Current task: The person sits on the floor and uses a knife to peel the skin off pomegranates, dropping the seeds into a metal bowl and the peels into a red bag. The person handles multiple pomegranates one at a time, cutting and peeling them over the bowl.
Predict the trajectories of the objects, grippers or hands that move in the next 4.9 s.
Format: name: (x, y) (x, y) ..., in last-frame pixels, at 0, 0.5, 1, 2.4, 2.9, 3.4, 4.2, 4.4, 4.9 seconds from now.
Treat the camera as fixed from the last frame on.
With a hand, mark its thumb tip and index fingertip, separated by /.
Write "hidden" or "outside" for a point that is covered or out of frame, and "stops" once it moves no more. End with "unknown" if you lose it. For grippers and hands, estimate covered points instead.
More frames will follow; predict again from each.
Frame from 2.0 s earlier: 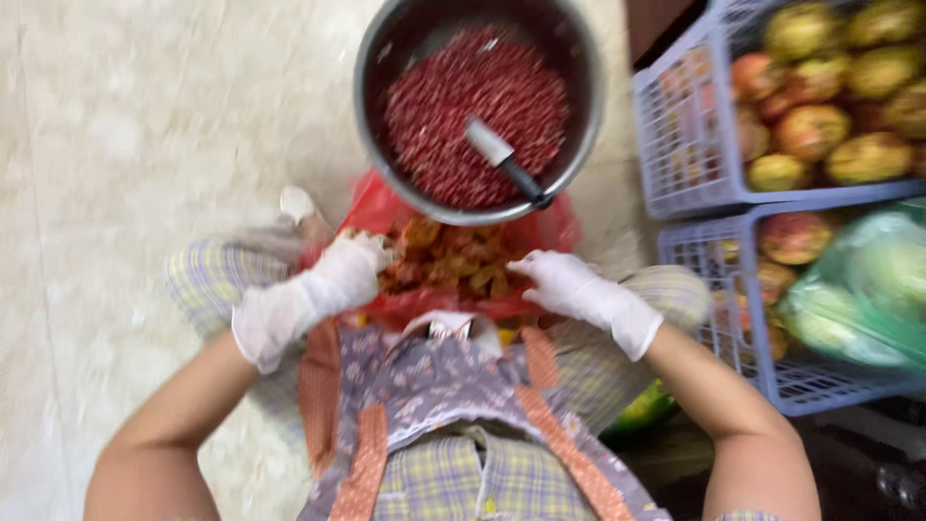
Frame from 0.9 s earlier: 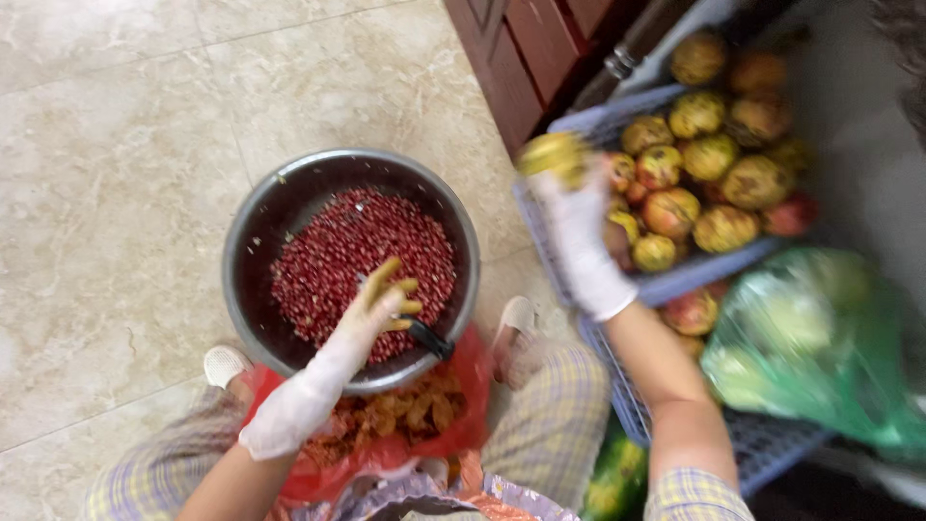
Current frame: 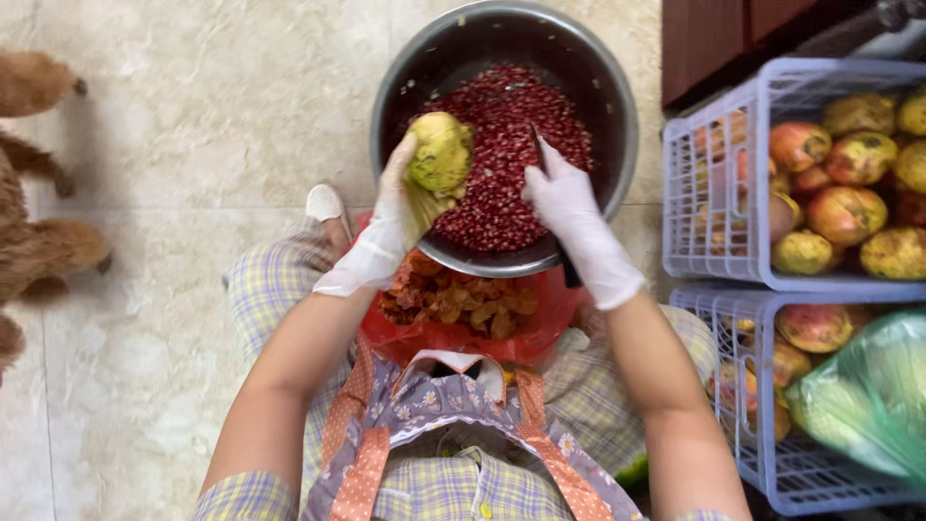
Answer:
yellow-green pomegranate: (438, 152) (466, 184) (473, 179) (481, 192) (498, 205) (483, 185) (472, 198) (482, 183) (482, 193)
black-handled knife: (556, 210) (547, 272) (546, 263) (562, 270) (557, 271) (553, 272) (554, 267) (553, 263) (550, 253)
left hand: (411, 136)/(449, 137) (471, 197)/(459, 147) (485, 214)/(459, 141) (475, 193)/(474, 158) (473, 169)/(511, 178) (471, 190)/(475, 153) (443, 157)/(491, 170) (459, 166)/(475, 150) (471, 170)/(478, 165)
right hand: (533, 177)/(539, 142) (512, 219)/(508, 180) (509, 212)/(503, 171) (519, 223)/(517, 183) (526, 224)/(528, 193) (520, 226)/(524, 179) (521, 228)/(514, 195) (518, 219)/(517, 185) (507, 216)/(516, 175)

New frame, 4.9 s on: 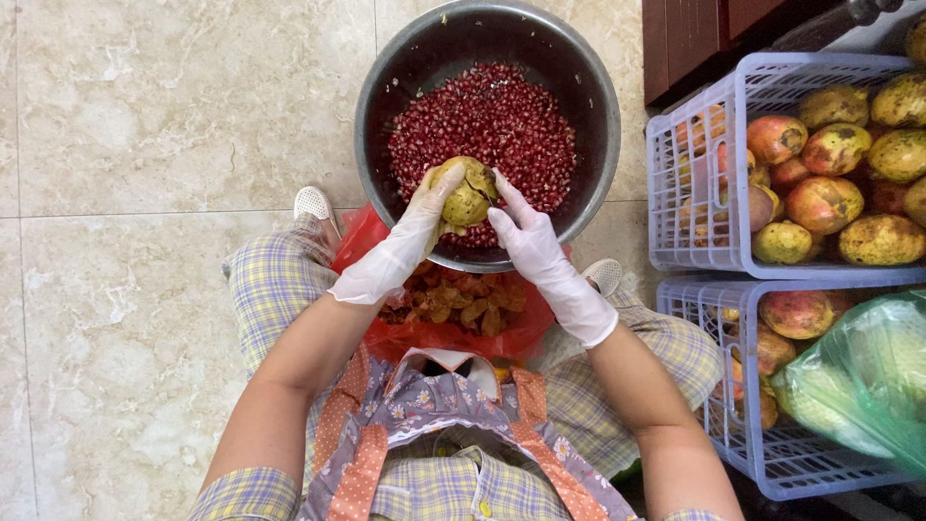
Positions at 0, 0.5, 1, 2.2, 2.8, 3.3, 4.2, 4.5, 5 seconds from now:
yellow-green pomegranate: (464, 191) (463, 189) (423, 164) (423, 164) (423, 164) (423, 164) (425, 151) (465, 167) (472, 174)
black-handled knife: (534, 249) (531, 240) (529, 273) (543, 256) (542, 266) (547, 256) (543, 262) (524, 266) (532, 272)
small round pomegranate cap: hidden (514, 154) hidden (493, 185) (480, 186) (469, 186) hidden hidden hidden
left hand: (453, 168)/(460, 164) (470, 183)/(453, 155) (491, 176)/(482, 147) (472, 180)/(474, 169) (472, 181)/(472, 177) (466, 181)/(457, 179) (448, 170)/(413, 116) (460, 164)/(466, 134) (484, 170)/(471, 139)
right hand: (490, 213)/(498, 173) (542, 168)/(520, 197) (500, 198)/(499, 239) (523, 196)/(521, 245) (517, 199)/(499, 215) (530, 186)/(523, 168) (526, 197)/(512, 180) (503, 213)/(488, 184) (496, 220)/(495, 192)

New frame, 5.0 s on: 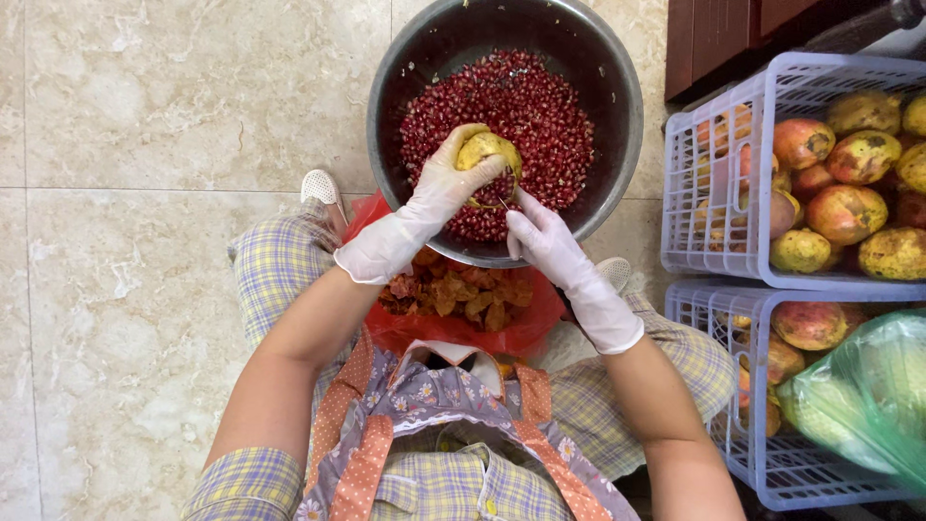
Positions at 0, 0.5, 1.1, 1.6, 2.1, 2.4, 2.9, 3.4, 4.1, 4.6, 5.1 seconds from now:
black-handled knife: (544, 269) (547, 265) (539, 269) (542, 264) (536, 270) (545, 264) (554, 254) (541, 264) (559, 258) (532, 263) (541, 252)
left hand: (500, 163)/(488, 131) (471, 139)/(503, 164) (490, 152)/(470, 122) (485, 148)/(472, 120) (491, 159)/(469, 124) (463, 132)/(470, 125) (457, 126)/(472, 128) (513, 180)/(482, 117) (461, 133)/(500, 165) (484, 146)/(468, 118) (467, 138)/(486, 136)
right hand: (510, 215)/(509, 186) (513, 230)/(514, 178) (511, 213)/(505, 178) (498, 207)/(507, 164) (506, 206)/(506, 175) (505, 212)/(510, 164) (518, 208)/(526, 160) (512, 205)/(505, 179) (516, 222)/(515, 164) (511, 208)/(503, 174) (502, 220)/(516, 162)

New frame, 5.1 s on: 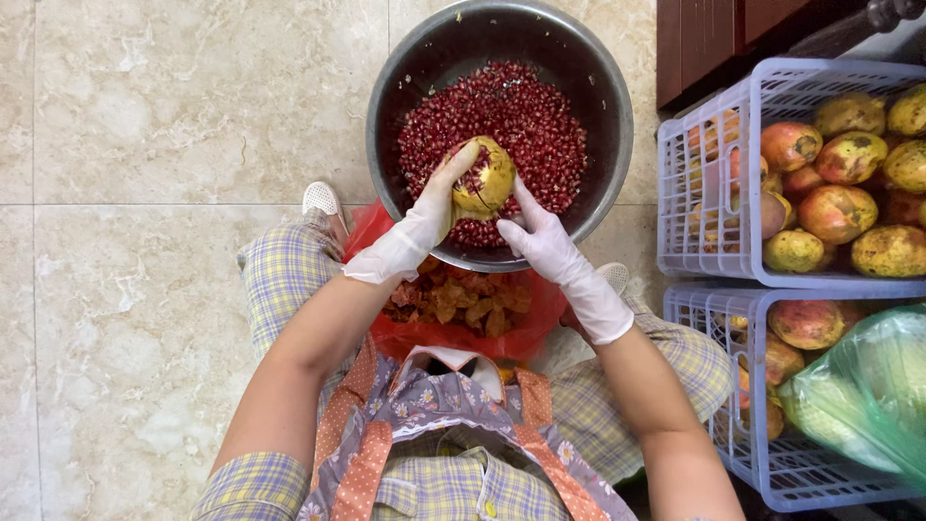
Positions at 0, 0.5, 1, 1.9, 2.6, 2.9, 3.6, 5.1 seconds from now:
black-handled knife: (540, 259) (532, 275) (531, 274) (545, 264) (532, 260) (543, 257) (507, 241) (511, 189)
left hand: (466, 149)/(484, 147) (472, 153)/(465, 143) (497, 174)/(473, 135) (466, 142)/(498, 171) (491, 169)/(472, 136) (472, 154)/(484, 153) (496, 178)/(466, 144) (501, 167)/(493, 170)
right hand: (500, 228)/(514, 172) (508, 222)/(498, 190) (504, 214)/(502, 179) (507, 221)/(510, 177) (494, 213)/(501, 176) (505, 219)/(520, 172) (517, 147)/(492, 174) (482, 201)/(518, 163)

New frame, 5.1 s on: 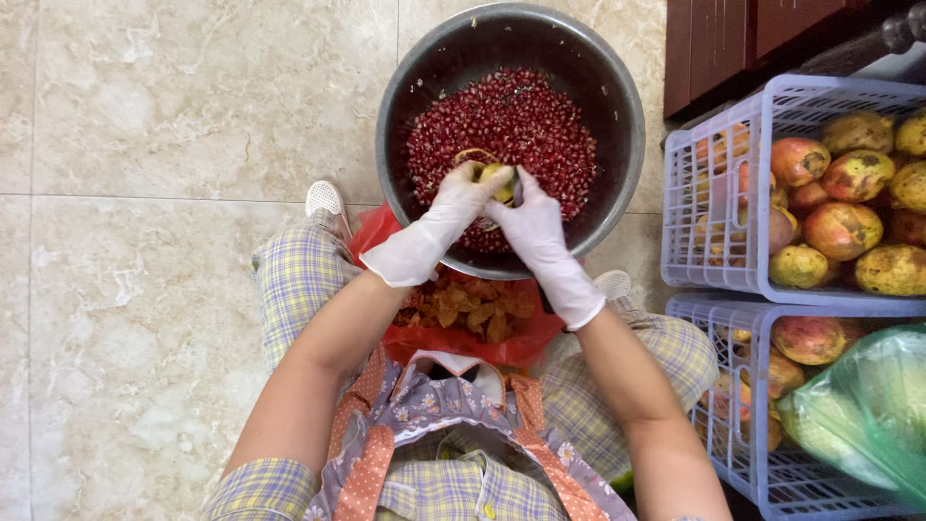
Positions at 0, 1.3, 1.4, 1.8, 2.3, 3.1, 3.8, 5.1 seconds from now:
yellow-green pomegranate: (485, 177) (485, 150) (484, 149) (491, 134) (489, 142) (489, 142) (491, 147) (489, 156)
black-handled knife: (517, 192) (505, 207) (536, 178) (554, 198) (535, 180) (530, 189) (500, 219) (512, 197)
left hand: (507, 170)/(498, 172) (467, 153)/(488, 151) (470, 150)/(489, 146) (479, 135)/(495, 133) (482, 142)/(503, 139) (477, 150)/(491, 148) (479, 166)/(488, 153) (478, 179)/(491, 138)
right hand: (487, 204)/(524, 166) (502, 250)/(503, 211) (539, 230)/(564, 182) (520, 229)/(512, 225) (515, 224)/(504, 217) (516, 231)/(507, 226) (506, 237)/(500, 233) (524, 218)/(514, 220)

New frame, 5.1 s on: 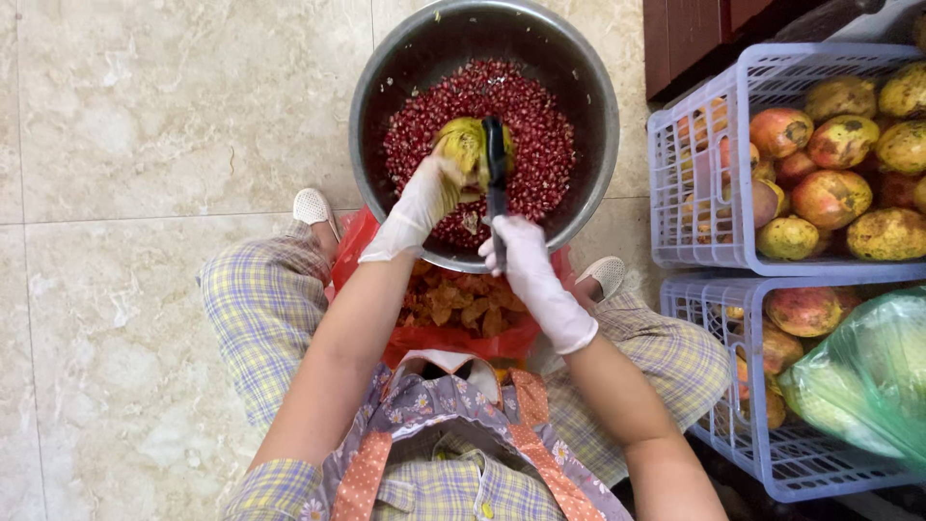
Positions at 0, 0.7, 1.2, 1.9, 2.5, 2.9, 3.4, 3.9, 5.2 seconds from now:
black-handled knife: (496, 190) (491, 206) (481, 208) (521, 177) (545, 153) (537, 162) (509, 191) (492, 206) (495, 200)
left hand: (462, 174)/(473, 133) (468, 145)/(489, 149) (458, 146)/(478, 148) (459, 159)/(470, 155) (472, 149)/(472, 153) (452, 142)/(458, 139) (468, 147)/(470, 147) (461, 153)/(468, 151) (454, 153)/(462, 158)
right hand: (510, 209)/(500, 212) (499, 231)/(490, 233) (490, 234)/(481, 241) (504, 225)/(494, 223) (534, 210)/(533, 195) (521, 207)/(514, 203) (516, 218)/(500, 218) (502, 232)/(492, 237) (506, 227)/(493, 230)

